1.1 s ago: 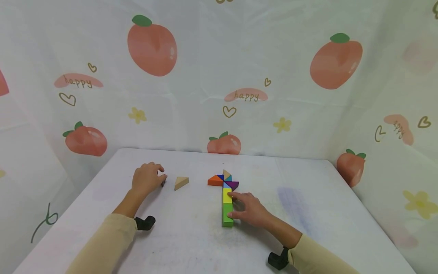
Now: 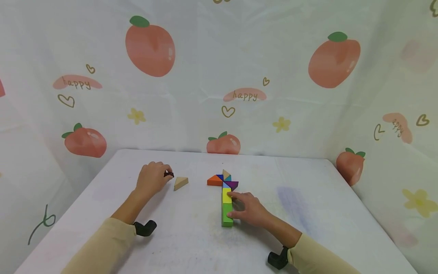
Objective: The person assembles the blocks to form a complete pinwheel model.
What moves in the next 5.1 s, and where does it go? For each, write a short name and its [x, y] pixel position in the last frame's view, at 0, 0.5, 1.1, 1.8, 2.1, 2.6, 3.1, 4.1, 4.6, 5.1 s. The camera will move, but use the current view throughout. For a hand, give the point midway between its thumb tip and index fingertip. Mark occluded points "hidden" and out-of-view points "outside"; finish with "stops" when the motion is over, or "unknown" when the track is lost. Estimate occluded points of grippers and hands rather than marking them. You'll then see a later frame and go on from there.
small dark brown triangular block: [168, 174] [186, 173] [205, 181] [210, 187] [210, 188] [215, 187] stops
left hand: [168, 177] [186, 175] [205, 183] [210, 189] [207, 191] [212, 191] [215, 189] [215, 186] [202, 177] [190, 177]

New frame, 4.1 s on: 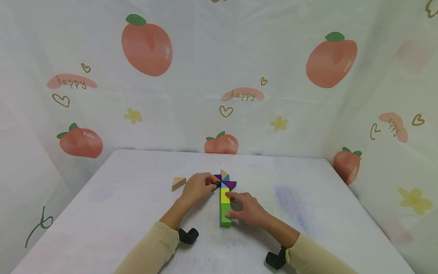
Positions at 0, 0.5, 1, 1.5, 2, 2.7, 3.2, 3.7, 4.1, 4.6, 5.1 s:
natural wood triangular block: [179, 182] [179, 182] [179, 182] [179, 182] [179, 182] [182, 181] [192, 184] [200, 192] [203, 195] [204, 196] [210, 196]
left hand: [213, 186] [200, 177] [188, 178] [181, 180] [176, 180] [180, 180] [189, 183] [199, 191] [201, 195] [201, 197] [209, 200]

